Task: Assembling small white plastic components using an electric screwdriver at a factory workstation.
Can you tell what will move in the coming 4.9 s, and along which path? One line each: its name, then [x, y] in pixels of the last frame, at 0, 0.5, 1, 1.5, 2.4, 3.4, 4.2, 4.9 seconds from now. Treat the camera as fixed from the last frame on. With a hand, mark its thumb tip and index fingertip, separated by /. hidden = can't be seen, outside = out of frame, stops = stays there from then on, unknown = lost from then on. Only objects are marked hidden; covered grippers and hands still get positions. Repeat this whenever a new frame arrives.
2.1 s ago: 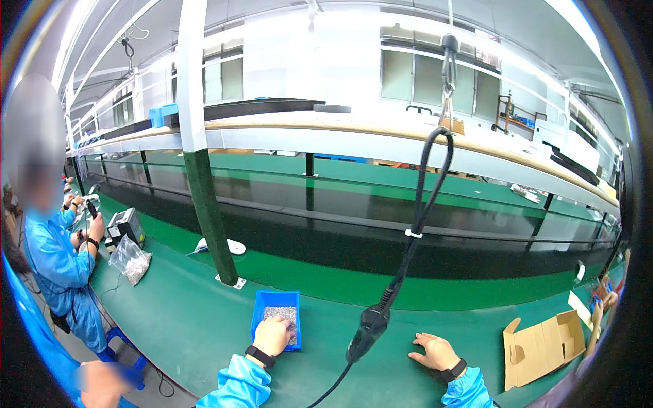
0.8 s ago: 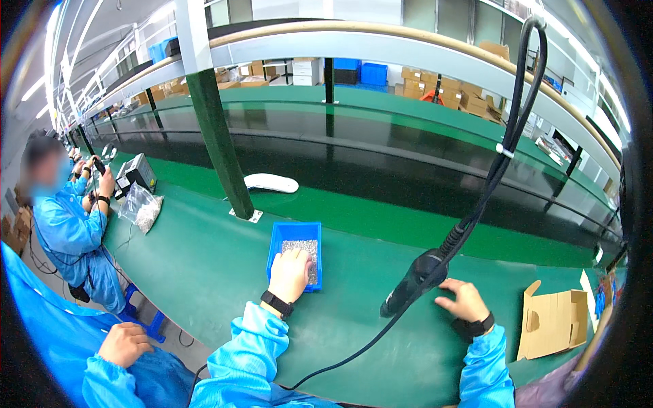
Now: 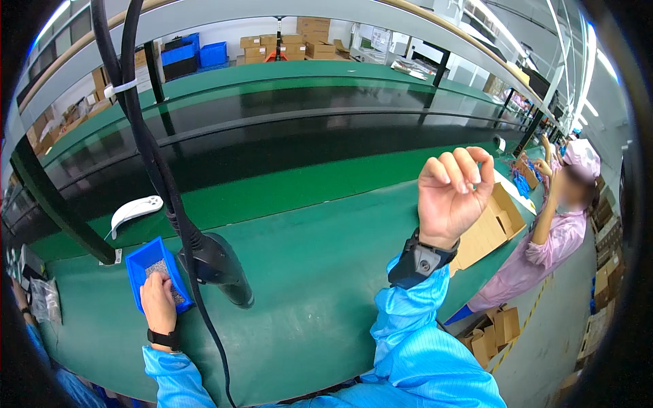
black electric screwdriver: [219, 265] [219, 265] [219, 265] [219, 265] [243, 266] [205, 256] stops
left hand: [167, 283]/[165, 281] [166, 283]/[164, 283] [165, 283]/[165, 282] [165, 284]/[164, 283] [137, 261]/[133, 260] [132, 286]/[127, 285] [167, 292]/[155, 279] [170, 293]/[162, 285]
right hand: [494, 159]/[491, 156] [520, 236]/[490, 224] [522, 142]/[523, 148] [518, 142]/[517, 144] [239, 311]/[220, 244] [315, 251]/[315, 209] [319, 256]/[317, 229] [320, 255]/[318, 229]

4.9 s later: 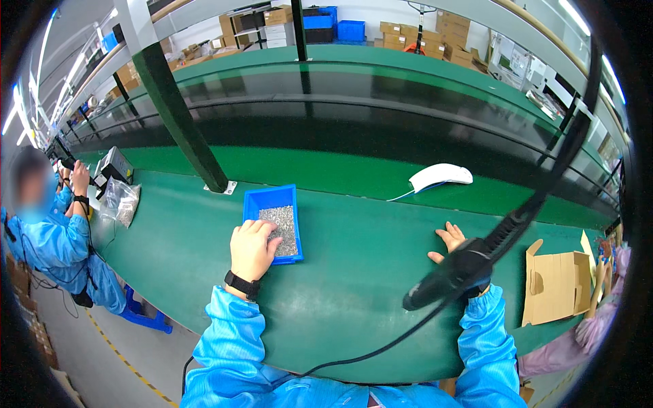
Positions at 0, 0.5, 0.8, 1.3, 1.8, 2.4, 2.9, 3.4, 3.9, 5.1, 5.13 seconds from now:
left hand: [279, 240]/[275, 230] [191, 336]/[186, 322] [412, 374]/[430, 325] [396, 360]/[421, 341] outside/[413, 369] [389, 354]/[403, 337] [378, 387]/[402, 372] [288, 320]/[285, 289] [267, 245]/[265, 234] [438, 378]/[460, 353] [439, 379]/[461, 355]
right hand: [433, 257]/[440, 232] [492, 220]/[498, 200] outside/[477, 397] outside outside [287, 396]/[276, 380] [314, 367]/[311, 351] [367, 326]/[371, 314] [443, 254]/[457, 234] [369, 305]/[368, 285] [369, 309]/[368, 289]

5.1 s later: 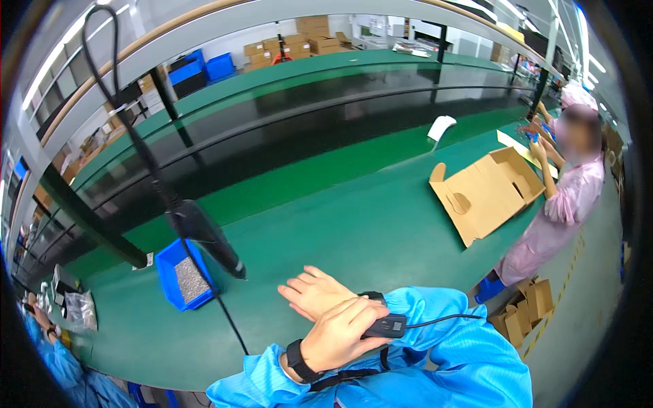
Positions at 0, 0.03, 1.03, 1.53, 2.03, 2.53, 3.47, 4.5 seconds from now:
left hand: [387, 341]/[388, 311] [388, 342]/[390, 312] [212, 282]/[202, 280] [214, 290]/[207, 283] [153, 279]/[156, 278] [140, 286]/[123, 265] [209, 287]/[208, 287] [190, 274]/[187, 274]
right hand: [292, 305]/[283, 289] [293, 308]/[282, 292] [364, 227]/[364, 207] [371, 223]/[368, 204] [371, 226]/[373, 208] [374, 223]/[371, 203] stops

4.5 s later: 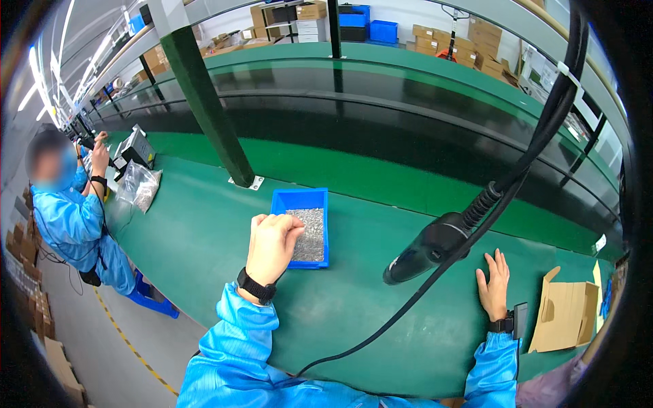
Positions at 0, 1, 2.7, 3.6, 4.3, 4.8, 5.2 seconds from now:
left hand: [301, 228]/[299, 227] [311, 247]/[308, 237] [308, 243]/[304, 238] [302, 231]/[302, 223] [327, 233]/[324, 230] stops

